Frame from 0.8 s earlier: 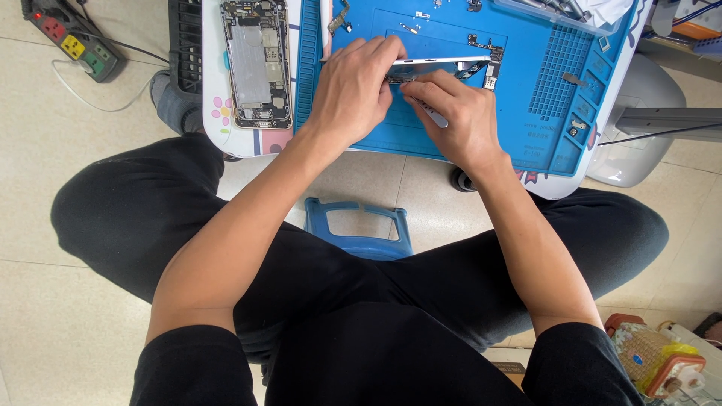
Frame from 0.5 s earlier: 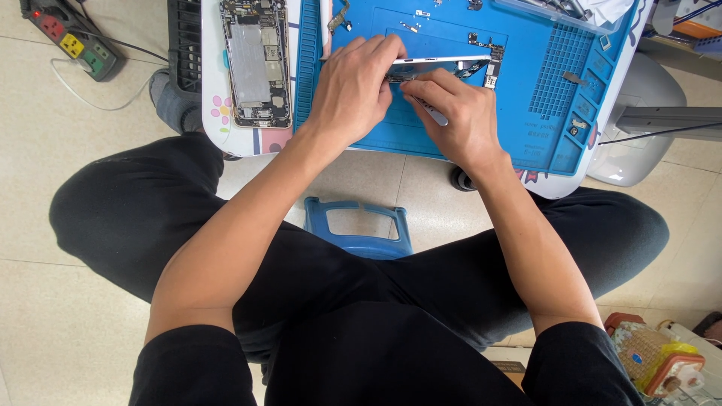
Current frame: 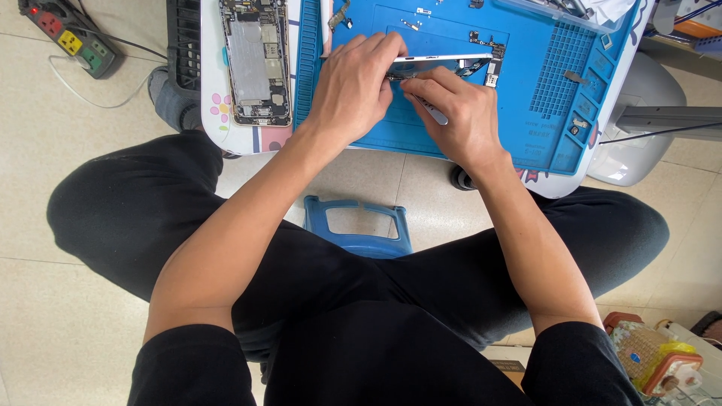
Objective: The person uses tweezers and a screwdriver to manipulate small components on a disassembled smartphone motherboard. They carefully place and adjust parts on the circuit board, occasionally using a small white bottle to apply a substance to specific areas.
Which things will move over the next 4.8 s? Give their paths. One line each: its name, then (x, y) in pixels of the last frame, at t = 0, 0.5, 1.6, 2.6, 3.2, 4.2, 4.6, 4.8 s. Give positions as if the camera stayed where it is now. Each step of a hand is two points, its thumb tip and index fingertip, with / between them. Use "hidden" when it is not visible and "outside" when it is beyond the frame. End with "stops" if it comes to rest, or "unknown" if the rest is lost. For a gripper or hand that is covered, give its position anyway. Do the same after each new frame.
metal tweezers: (429, 107) (433, 101) (431, 95) (433, 85) (446, 88) (460, 86) (468, 79) (462, 80)
left hand: (379, 78)/(397, 58) (379, 78)/(396, 59) (379, 77)/(399, 56) (371, 78)/(400, 54) (391, 74)/(406, 37) (400, 65)/(414, 53) stops
right hand: (408, 88)/(404, 86) (411, 89)/(406, 87) (409, 86)/(406, 83) (408, 84)/(403, 84) (419, 84)/(415, 81) (427, 81)/(422, 81) (432, 75)/(429, 76) (432, 74)/(426, 76)

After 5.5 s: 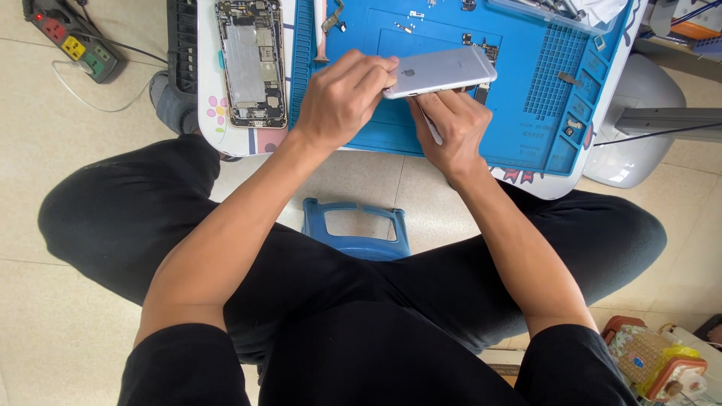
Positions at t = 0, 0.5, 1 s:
silver phone back housing: (439, 71) (431, 46) (447, 47)
metal tweezers: (430, 122) (446, 94) (460, 110)
left hand: (386, 74)/(386, 81) (385, 63)/(388, 38) (402, 59)/(407, 29)
right hand: (413, 92)/(411, 97) (420, 80)/(415, 76) (426, 90)/(435, 97)

